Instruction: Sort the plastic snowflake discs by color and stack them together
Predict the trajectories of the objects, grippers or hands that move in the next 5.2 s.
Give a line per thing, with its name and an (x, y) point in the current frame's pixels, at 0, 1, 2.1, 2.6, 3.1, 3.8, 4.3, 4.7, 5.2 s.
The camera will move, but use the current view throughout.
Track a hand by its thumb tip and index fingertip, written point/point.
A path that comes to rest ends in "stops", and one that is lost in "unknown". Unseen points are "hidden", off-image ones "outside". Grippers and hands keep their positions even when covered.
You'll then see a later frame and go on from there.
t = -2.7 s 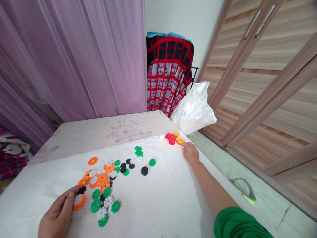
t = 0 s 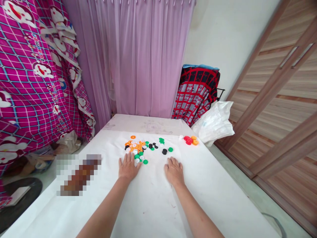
green snowflake disc: (146, 161) (151, 161) hidden (155, 151) (172, 149) (171, 147) (171, 147) hidden hidden
green snowflake disc: hidden hidden hidden hidden (155, 154) (155, 154) (159, 151) (172, 148) (171, 148)
left hand: (141, 162)/(134, 154) (138, 163)/(139, 160) (134, 160)/(133, 157) stops
right hand: (167, 165)/(168, 159) (151, 163)/(150, 161) (146, 161)/(146, 156) (157, 153)/(158, 149) (172, 149)/(173, 150) (160, 153)/(157, 152) (160, 153)/(160, 148) (172, 149)/(176, 145) (173, 148)/(173, 147)

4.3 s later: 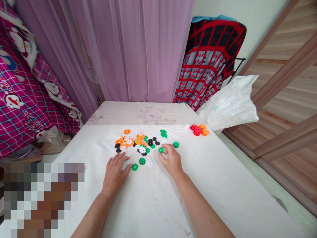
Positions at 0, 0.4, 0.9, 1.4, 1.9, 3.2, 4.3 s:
green snowflake disc: (161, 150) (177, 143) (176, 144) (176, 145) (176, 145) hidden hidden
green snowflake disc: (142, 161) (142, 161) (142, 161) (142, 160) (144, 158) (176, 144) (176, 144)
white snowflake disc: (150, 162) (150, 162) (150, 162) (150, 162) (150, 162) (150, 162) (152, 156)
right hand: (162, 152)/(162, 146) (177, 144)/(181, 138) (179, 144)/(179, 142) (143, 162)/(142, 161) (146, 161)/(145, 157) (175, 147)/(172, 149) (153, 157)/(153, 154)

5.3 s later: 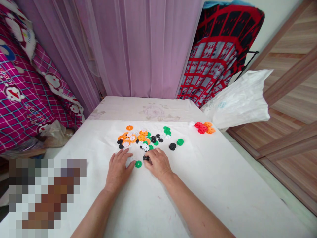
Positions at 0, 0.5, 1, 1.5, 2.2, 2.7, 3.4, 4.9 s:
green snowflake disc: (138, 164) (138, 164) (138, 164) (138, 164) (142, 164) (182, 138) (180, 141) (180, 141)
black snowflake disc: (146, 158) (162, 145) (173, 145) stops
white snowflake disc: hidden hidden hidden hidden (145, 147) (145, 147) (155, 155) (160, 154)
left hand: (132, 161)/(132, 155) (132, 161)/(132, 156) (132, 160)/(132, 156) (134, 162)/(134, 157) (131, 160)/(131, 155) (132, 161)/(132, 156) (154, 157)/(154, 153) (144, 149)/(143, 144)
right hand: (145, 160)/(145, 158) (162, 148)/(161, 145) (174, 145)/(173, 142) (152, 160)/(149, 161) (142, 166)/(141, 164) (182, 139)/(184, 137) (192, 139)/(189, 140) (188, 139)/(186, 140)

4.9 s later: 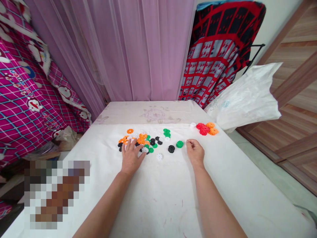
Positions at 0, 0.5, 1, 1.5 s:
white snowflake disc: (145, 150) (148, 150) (158, 156) (160, 156)
left hand: (144, 152)/(143, 147) (149, 153)/(147, 147) (157, 160)/(158, 154) (155, 159)/(155, 152)

